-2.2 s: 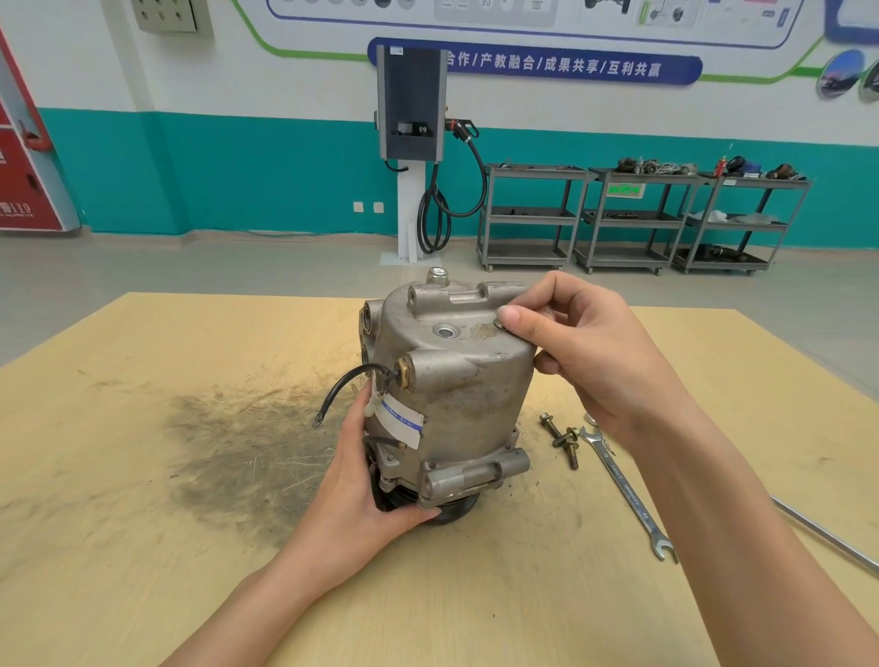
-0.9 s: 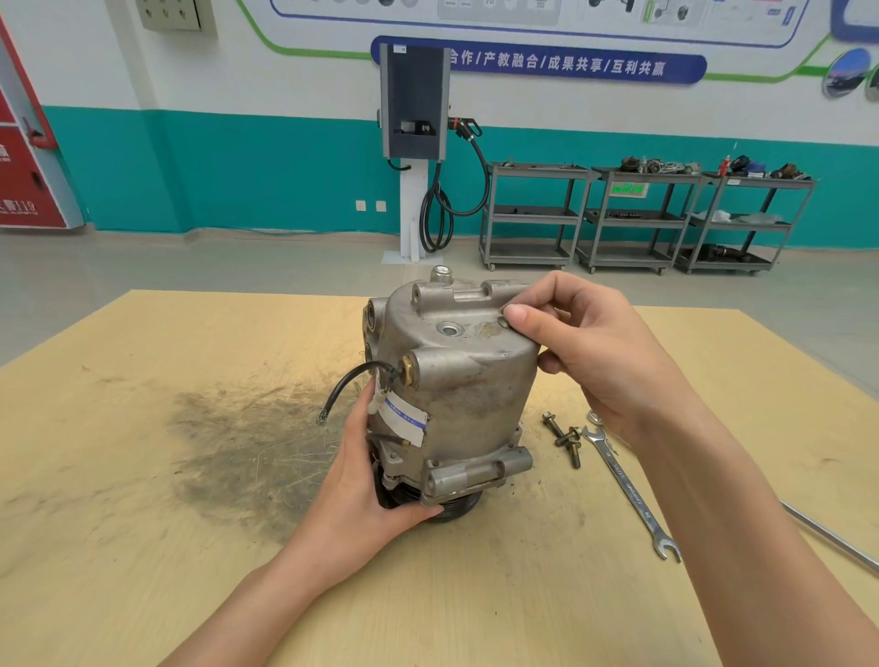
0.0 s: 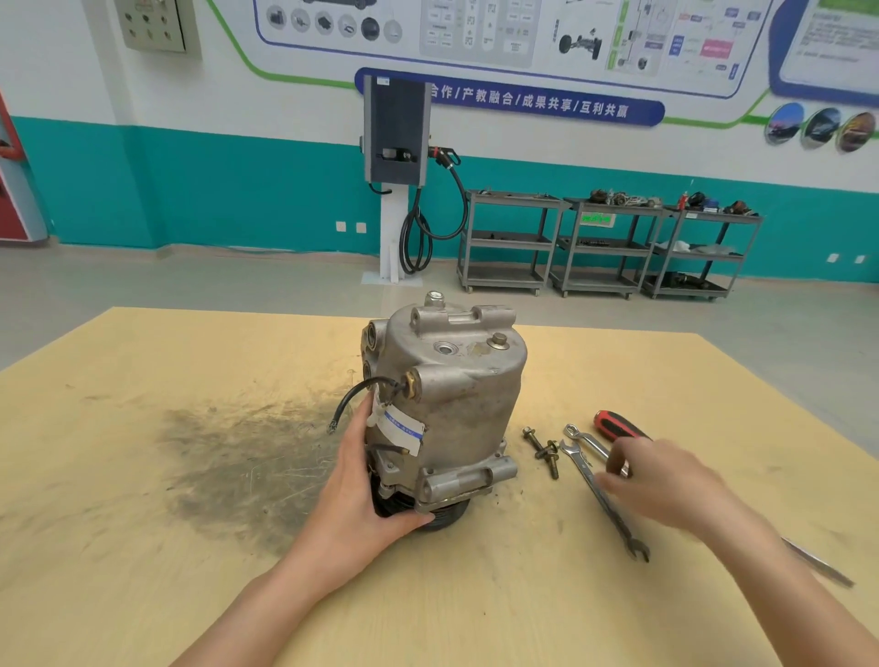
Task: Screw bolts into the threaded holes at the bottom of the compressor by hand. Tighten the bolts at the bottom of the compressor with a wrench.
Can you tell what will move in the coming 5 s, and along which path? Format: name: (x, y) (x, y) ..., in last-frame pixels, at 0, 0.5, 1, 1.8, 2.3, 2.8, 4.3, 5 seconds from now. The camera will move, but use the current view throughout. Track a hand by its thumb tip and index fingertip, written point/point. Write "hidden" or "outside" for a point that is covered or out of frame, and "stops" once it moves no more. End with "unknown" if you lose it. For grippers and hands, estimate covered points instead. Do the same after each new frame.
silver open-end wrench: (604, 501) (610, 493) (573, 295) (542, 318) (545, 322) (539, 310) (604, 309) (570, 323)
right hand: (594, 469)/(609, 478) (599, 484)/(611, 486) (574, 293)/(566, 294) (535, 313)/(543, 319) (543, 307)/(537, 324) (539, 293)/(529, 312) (582, 267)/(580, 309) (575, 283)/(551, 319)

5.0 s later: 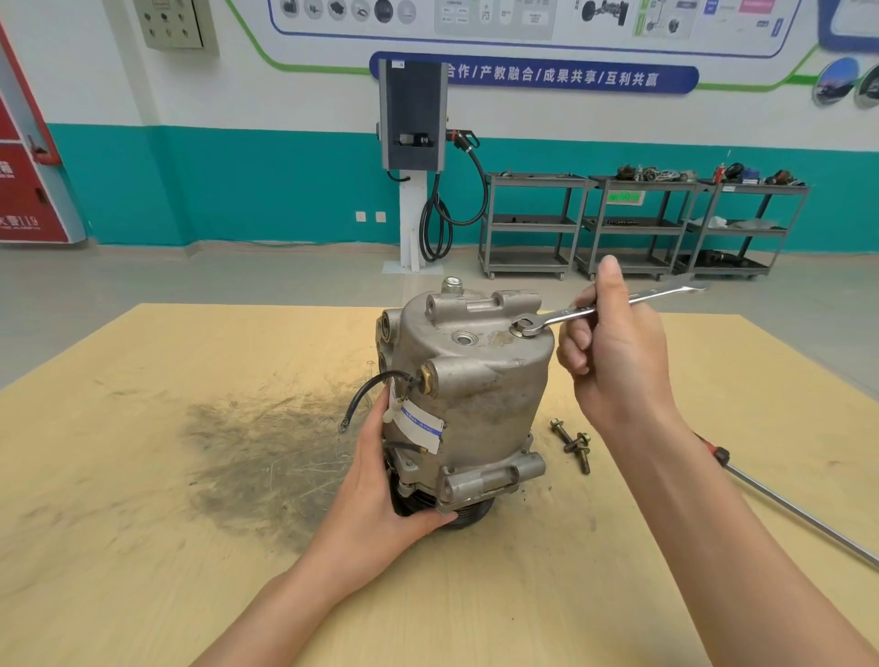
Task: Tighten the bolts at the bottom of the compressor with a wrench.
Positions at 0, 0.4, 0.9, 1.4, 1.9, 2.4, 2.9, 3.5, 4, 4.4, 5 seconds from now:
silver open-end wrench: (604, 307) (645, 317) (647, 310) (666, 388) (628, 512) stops
brass-coloured hex bolt: (523, 329) (523, 327) (522, 327) (484, 293) stops
left hand: (466, 515)/(390, 386) (467, 511)/(390, 384) (464, 513)/(390, 386) (464, 513)/(389, 384) (465, 514)/(387, 381) (463, 513)/(387, 383) (468, 522)/(376, 384) (459, 525)/(362, 387) stops
right hand: (607, 262)/(580, 303) (617, 261)/(597, 324) (617, 258)/(588, 321) (629, 384)/(622, 397) (676, 545)/(621, 498) (437, 273)/(535, 197) (423, 294)/(477, 244) (432, 316)/(436, 260) (439, 321)/(429, 251) (440, 310)/(460, 232) (450, 310)/(456, 252)

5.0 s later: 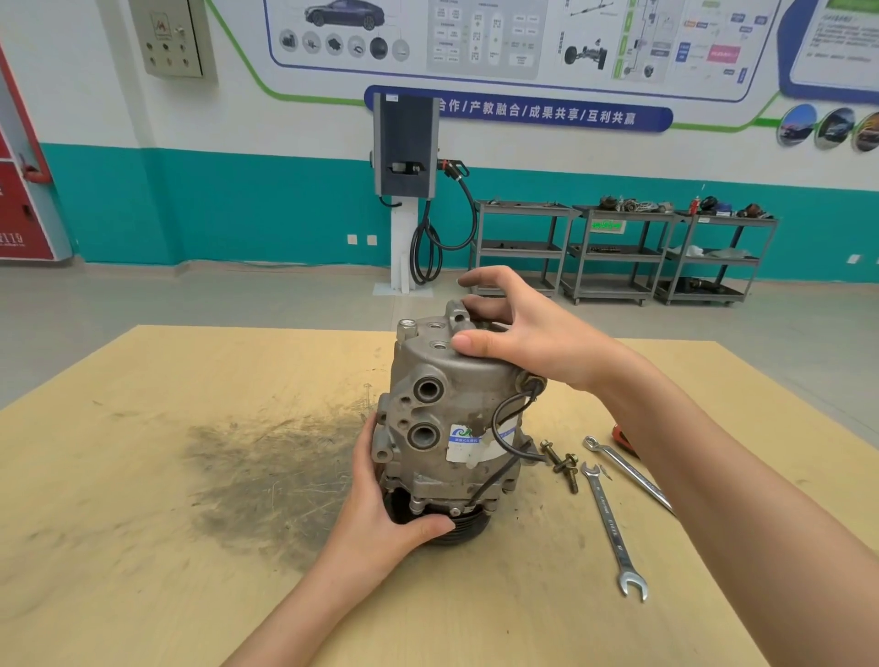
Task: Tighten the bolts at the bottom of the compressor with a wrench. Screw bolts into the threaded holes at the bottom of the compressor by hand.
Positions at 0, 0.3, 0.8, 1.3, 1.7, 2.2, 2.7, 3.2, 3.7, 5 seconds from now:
silver open-end wrench: (611, 528) (611, 528) (611, 528) (611, 528) (611, 528) (611, 528) (611, 528) (611, 528) (611, 528) (608, 364)
brass-coloured hex bolt: (571, 477) (571, 477) (571, 477) (573, 466) (547, 422) (499, 337) stops
right hand: (452, 340)/(456, 286) (458, 342)/(447, 289) (550, 359)/(540, 381) (552, 454)/(586, 458) (570, 417)/(584, 450) (492, 309)/(501, 344) (503, 301)/(518, 341) (513, 326)/(484, 324) (569, 325)/(553, 330) (575, 331)/(585, 358)

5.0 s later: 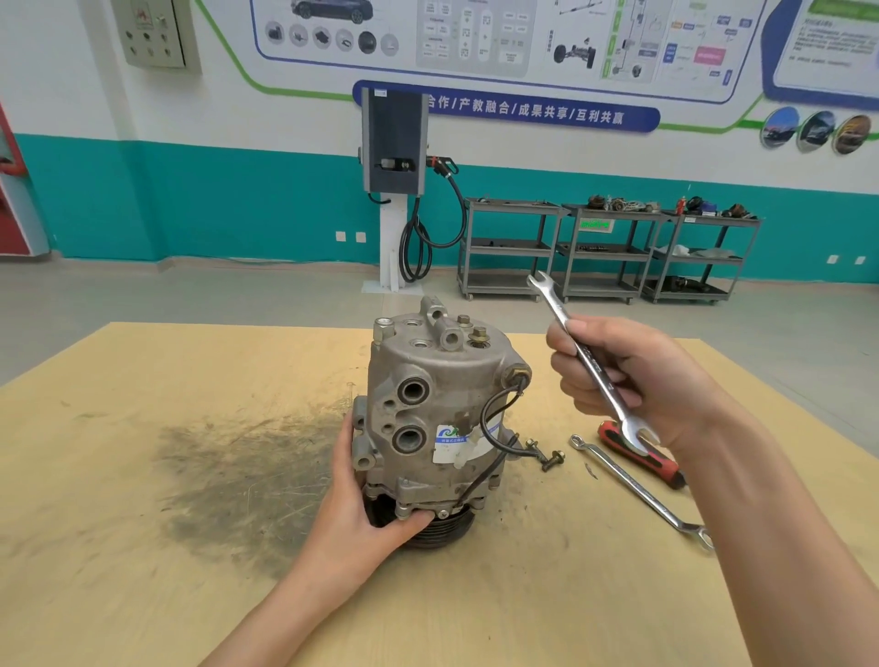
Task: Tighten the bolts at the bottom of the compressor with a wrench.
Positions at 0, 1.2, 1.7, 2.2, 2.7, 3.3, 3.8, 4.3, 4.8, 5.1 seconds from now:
silver open-end wrench: (592, 362) (569, 296) (571, 289) (582, 312) (558, 317) (577, 311) (540, 382) (583, 313) (570, 310) (555, 317)
right hand: (559, 328)/(568, 356) (572, 288)/(553, 280) (567, 288)/(548, 265) (578, 282)/(566, 287) (560, 294)/(553, 305) (568, 281)/(574, 308) (500, 341)/(501, 358) (554, 283)/(546, 296) (583, 285)/(555, 301) (561, 290)/(540, 306)

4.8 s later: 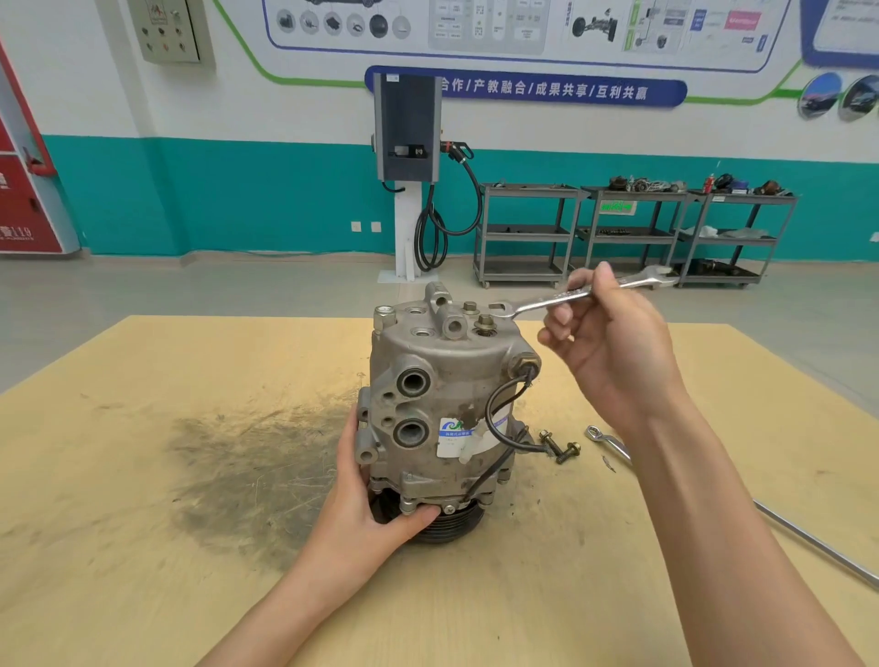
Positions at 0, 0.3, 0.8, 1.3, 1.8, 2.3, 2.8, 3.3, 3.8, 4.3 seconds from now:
silver open-end wrench: (581, 293) (564, 301) (563, 303) (567, 303) (572, 298) (569, 317) (535, 320) (605, 265) (568, 299) (559, 305)
right hand: (597, 266)/(566, 284) (574, 273)/(551, 290) (579, 272)/(549, 293) (585, 274)/(553, 293) (587, 266)/(552, 295) (538, 280)/(529, 309) (492, 299)/(499, 307) (596, 238)/(560, 263) (578, 273)/(552, 287) (569, 276)/(543, 295)

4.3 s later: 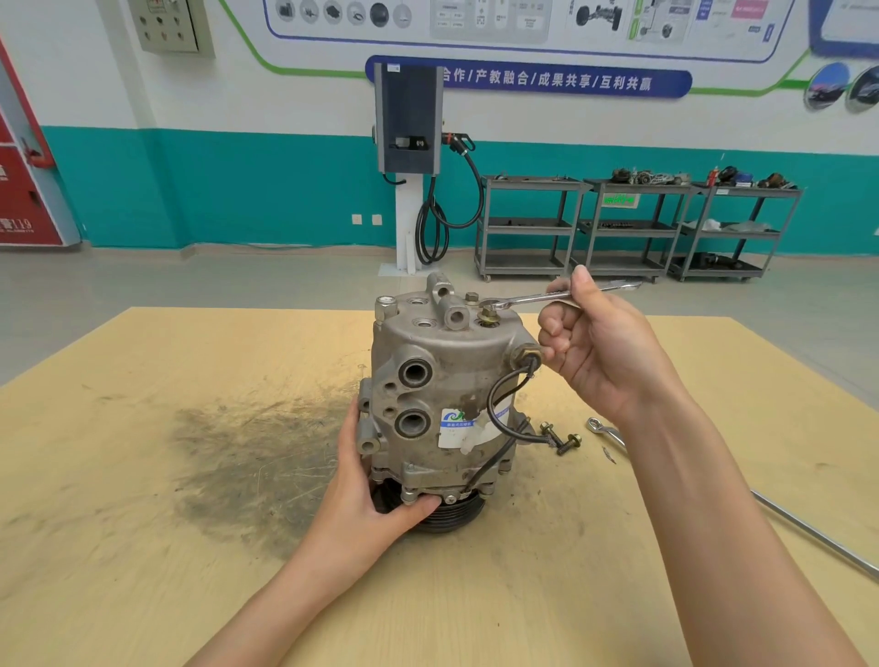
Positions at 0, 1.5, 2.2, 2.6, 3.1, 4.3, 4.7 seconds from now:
silver open-end wrench: (560, 296) (574, 288) (559, 299) (595, 286) (518, 334) (573, 289) (562, 297)
brass-coloured hex bolt: (489, 316) (489, 316) (494, 337) (491, 328) hidden (485, 316) (485, 316)
right hand: (571, 266)/(545, 286) (578, 254)/(554, 285) (564, 266)/(543, 290) (595, 249)/(576, 283) (466, 308)/(500, 327) (591, 263)/(564, 281) (577, 275)/(557, 292)

